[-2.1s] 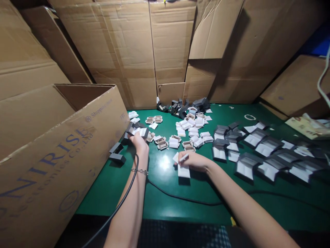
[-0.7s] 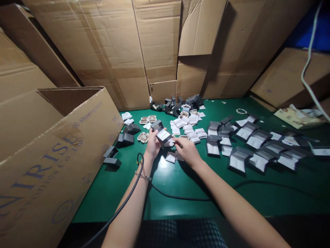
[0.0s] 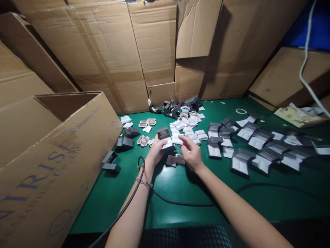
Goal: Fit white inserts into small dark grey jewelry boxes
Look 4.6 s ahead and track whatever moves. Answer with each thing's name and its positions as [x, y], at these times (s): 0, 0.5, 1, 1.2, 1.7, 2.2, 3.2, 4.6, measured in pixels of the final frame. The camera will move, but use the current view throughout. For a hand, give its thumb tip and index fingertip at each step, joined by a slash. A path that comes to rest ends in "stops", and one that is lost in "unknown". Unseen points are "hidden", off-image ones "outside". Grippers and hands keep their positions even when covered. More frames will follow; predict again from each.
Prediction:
dark grey jewelry box: [165, 138] [172, 142] [177, 145] [178, 145] [180, 147] [182, 149] [189, 152] [253, 146]
flat white lid insert: [177, 139] [180, 138] [177, 141] [177, 142] [177, 142] [179, 144] [188, 147] hidden
left hand: [168, 142]/[166, 132] [172, 146]/[172, 133] [177, 149]/[176, 136] [178, 149]/[177, 138] [180, 150]/[179, 136] [181, 153]/[181, 140] [177, 143]/[179, 139] [176, 147]/[180, 145]
right hand: [182, 146]/[177, 137] [181, 139]/[182, 136] [179, 141]/[178, 140] [179, 141]/[177, 141] [179, 140]/[179, 136] [180, 143]/[178, 139] [193, 146]/[188, 143] [257, 143]/[252, 136]

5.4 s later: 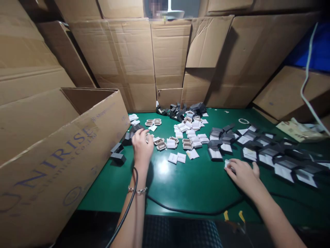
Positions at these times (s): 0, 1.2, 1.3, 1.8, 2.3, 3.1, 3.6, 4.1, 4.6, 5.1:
dark grey jewelry box: [118, 154] [180, 125] [185, 126] [177, 130] [158, 122] [186, 135] [192, 142] [187, 143] [180, 137] [181, 136]
white adhesive hinge strip: [228, 165] [192, 134] [193, 130] hidden hidden [184, 132] [192, 131] [185, 132] [187, 133] hidden
black cable: [183, 211] hidden hidden [159, 219] [180, 181] [187, 185] stops
scrap of backing paper: hidden hidden hidden [200, 223] [186, 191] hidden hidden hidden hidden hidden
left hand: [149, 136]/[149, 132] [181, 135]/[183, 136] [187, 136]/[189, 138] [175, 138]/[176, 141] [156, 125]/[158, 129] [182, 138]/[184, 140] [186, 140]/[180, 129] [174, 132]/[184, 134] [173, 131]/[180, 129] [176, 131]/[180, 133]
right hand: [227, 166]/[227, 169] [196, 135]/[195, 134] [194, 130]/[194, 130] [202, 211]/[199, 211] [189, 185]/[191, 187] [185, 133]/[185, 135] [193, 130]/[194, 132] [187, 134]/[187, 133] [185, 137]/[183, 136] [180, 142]/[176, 142]

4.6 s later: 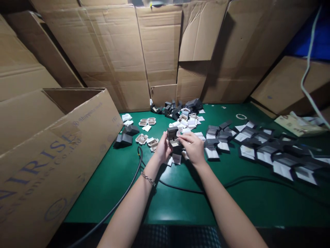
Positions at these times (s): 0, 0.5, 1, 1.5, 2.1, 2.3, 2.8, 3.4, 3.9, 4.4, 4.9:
dark grey jewelry box: [174, 138] [175, 137] [177, 139] [170, 134] [170, 132] [170, 132] [170, 137] [174, 140] [178, 142] [180, 143] [163, 138]
left hand: [166, 131]/[174, 129] [170, 131]/[174, 133] [172, 134]/[175, 137] [165, 129]/[173, 133] [175, 139]/[173, 135] [174, 139]/[172, 135] [176, 145]/[175, 136] [179, 148]/[180, 143] [179, 151]/[180, 145] [181, 152]/[183, 145] [165, 136]/[164, 133]
right hand: [179, 137]/[177, 137] [174, 143]/[170, 143] [173, 145]/[170, 146] [169, 147]/[166, 144] [175, 144]/[171, 145] [175, 146]/[170, 143] [176, 141]/[177, 130] [175, 141]/[173, 141] [174, 144]/[175, 142] [177, 144]/[176, 141] [188, 132]/[189, 127]

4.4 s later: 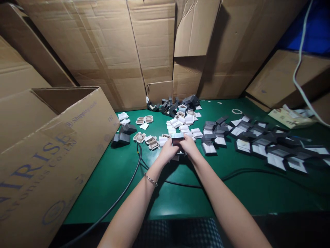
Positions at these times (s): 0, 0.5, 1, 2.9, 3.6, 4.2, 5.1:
dark grey jewelry box: [177, 140] [161, 135] [154, 135] [176, 132] [180, 149] [173, 138] [177, 138]
flat white lid insert: [166, 157] [166, 157] [166, 157] [186, 130] [186, 128] [176, 131] [176, 137]
left hand: [179, 148]/[181, 142] [163, 134]/[161, 131] [155, 131]/[153, 131] [167, 131]/[175, 127] [180, 149]/[185, 145] [172, 140]/[172, 128] [176, 144]/[177, 133]
right hand: [175, 141]/[174, 138] [185, 128]/[186, 123] [168, 152]/[171, 154] [191, 130]/[187, 130] [189, 127]/[188, 131] [180, 131]/[179, 134] [178, 135]/[178, 130]

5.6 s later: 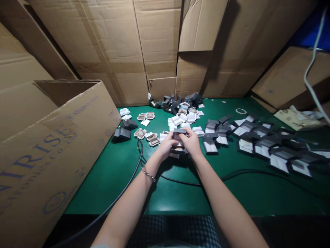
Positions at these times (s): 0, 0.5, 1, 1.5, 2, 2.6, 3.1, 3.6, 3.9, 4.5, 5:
dark grey jewelry box: [179, 137] [165, 133] [158, 133] [157, 131] [161, 131] [162, 132] [162, 130] [163, 131] [165, 132] [170, 132] [170, 132]
flat white lid insert: [178, 136] [165, 128] hidden hidden hidden hidden hidden [160, 126] [162, 128] hidden hidden
white slotted tray insert: hidden [180, 139] [180, 139] [181, 139] [181, 133] [176, 136] [179, 134] [181, 132] [180, 130] [175, 137] [175, 137]
left hand: [178, 144]/[181, 133] [165, 128]/[163, 127] [154, 127]/[154, 126] [155, 128]/[157, 128] [157, 128]/[164, 126] [158, 128]/[166, 125] [157, 128]/[164, 125] [157, 127]/[163, 122] [158, 126]/[161, 123] [166, 128]/[167, 126] [166, 128]/[167, 126]
right hand: [180, 134]/[177, 131] [188, 128]/[186, 125] [177, 142]/[178, 138] [178, 146]/[179, 139] [180, 127]/[178, 133] [181, 128]/[179, 130] unknown

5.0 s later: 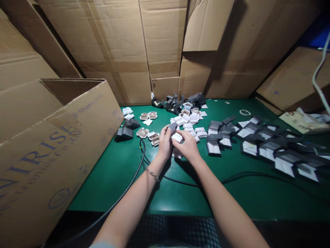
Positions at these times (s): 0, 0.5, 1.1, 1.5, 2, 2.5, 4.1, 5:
white slotted tray insert: [177, 137] [178, 137] [177, 138] [176, 138] [174, 139] [171, 138] hidden [169, 135]
right hand: [174, 140]/[173, 132] [175, 139]/[174, 132] [174, 140]/[173, 134] [173, 140]/[173, 131] [171, 142]/[171, 137] [176, 138]/[173, 136] [171, 139]/[167, 138] [177, 142]/[168, 136]

